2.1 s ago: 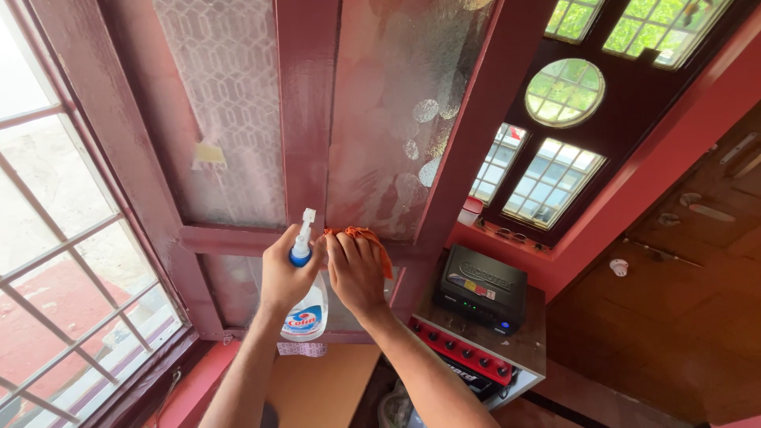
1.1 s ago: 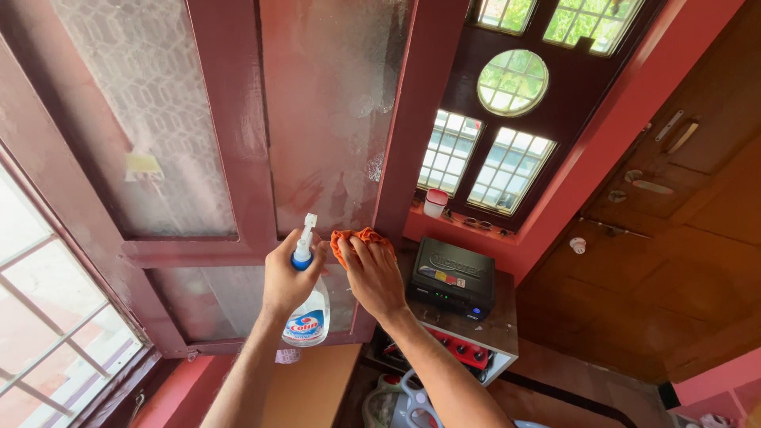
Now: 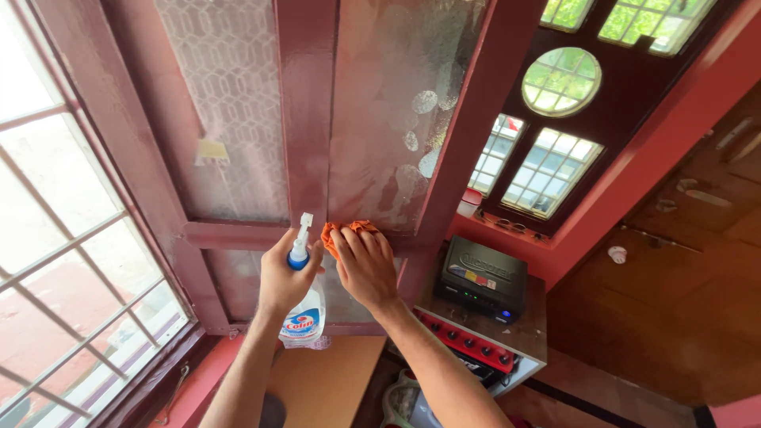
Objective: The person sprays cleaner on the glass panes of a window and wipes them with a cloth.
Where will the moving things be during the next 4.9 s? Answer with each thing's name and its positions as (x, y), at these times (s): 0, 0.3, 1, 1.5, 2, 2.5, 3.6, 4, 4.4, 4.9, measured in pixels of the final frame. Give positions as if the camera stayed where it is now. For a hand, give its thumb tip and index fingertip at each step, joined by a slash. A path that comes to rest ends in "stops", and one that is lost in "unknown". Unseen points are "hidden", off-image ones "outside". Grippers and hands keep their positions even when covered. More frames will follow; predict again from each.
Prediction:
clear spray bottle with blue label: (303, 298) (327, 297) (303, 298) (307, 300) (309, 303) (288, 300) (291, 292) (295, 294) (305, 291) (291, 241)
orange cloth: (351, 237) (383, 237) (373, 237) (372, 236) (386, 236) (408, 98) outside (377, 177) (403, 188) (432, 6)
left hand: (322, 242)/(315, 245) (348, 244)/(341, 246) (323, 243)/(317, 246) (328, 245)/(321, 249) (334, 247)/(327, 251) (310, 243)/(304, 246) (313, 234)/(306, 238) (318, 237)/(310, 241) (331, 236)/(324, 240) (314, 167)/(306, 174)
right hand: (341, 253)/(336, 229) (372, 256)/(369, 231) (355, 254)/(356, 230) (360, 258)/(357, 230) (365, 259)/(363, 228) (372, 110)/(380, 68) (399, 34)/outside (359, 202)/(346, 169) (387, 214)/(382, 185) (397, 43)/outside

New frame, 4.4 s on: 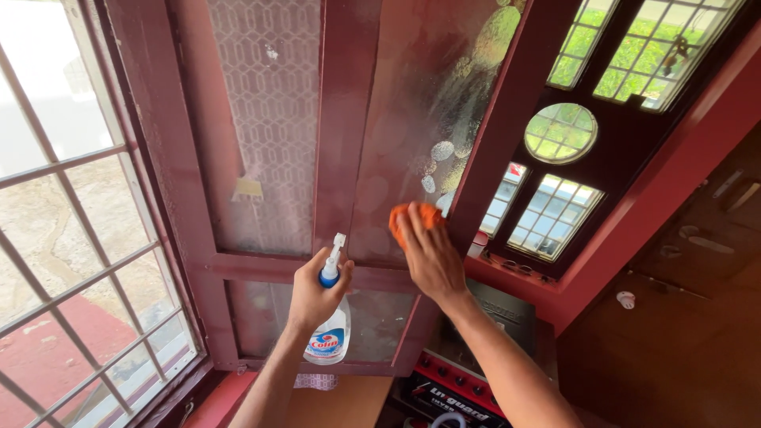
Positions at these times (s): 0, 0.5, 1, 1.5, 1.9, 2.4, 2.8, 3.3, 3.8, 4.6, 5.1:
clear spray bottle with blue label: (327, 315) (321, 264) (316, 227) (318, 239) (328, 262) (325, 288) (321, 302) (318, 305) (323, 303) (330, 314) (290, 336)
orange cloth: (417, 221) (447, 68) outside outside (486, 24) (441, 168) (395, 243) (389, 254) (388, 258) (411, 271) (351, 283)
left hand: (352, 263)/(346, 267) (345, 197)/(337, 204) (348, 146)/(339, 152) (346, 165)/(338, 171) (355, 195)/(348, 198) (351, 227)/(345, 230) (344, 240)/(337, 244) (343, 242)/(336, 246) (346, 242)/(340, 245) (354, 254)/(347, 259) (311, 274)/(306, 277)
right hand: (402, 245)/(398, 218) (417, 96)/(426, 44) outside outside (451, 53)/outside (415, 185)/(425, 152) (378, 267)/(376, 239) (372, 278)/(366, 250) (366, 284)/(360, 258) (394, 291)/(395, 268) (344, 306)/(326, 282)

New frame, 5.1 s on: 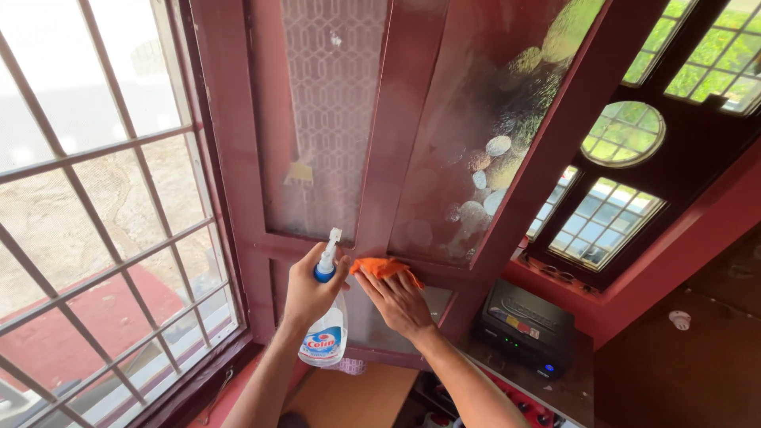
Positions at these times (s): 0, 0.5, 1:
clear spray bottle with blue label: (325, 316) (360, 321) (397, 319)
orange cloth: (385, 270) (408, 271) (462, 280)
left hand: (349, 258)/(343, 260) (388, 265)/(382, 268) (425, 268)/(418, 270)
right hand: (377, 292)/(361, 267) (407, 297)/(389, 277) (456, 305)/(445, 281)

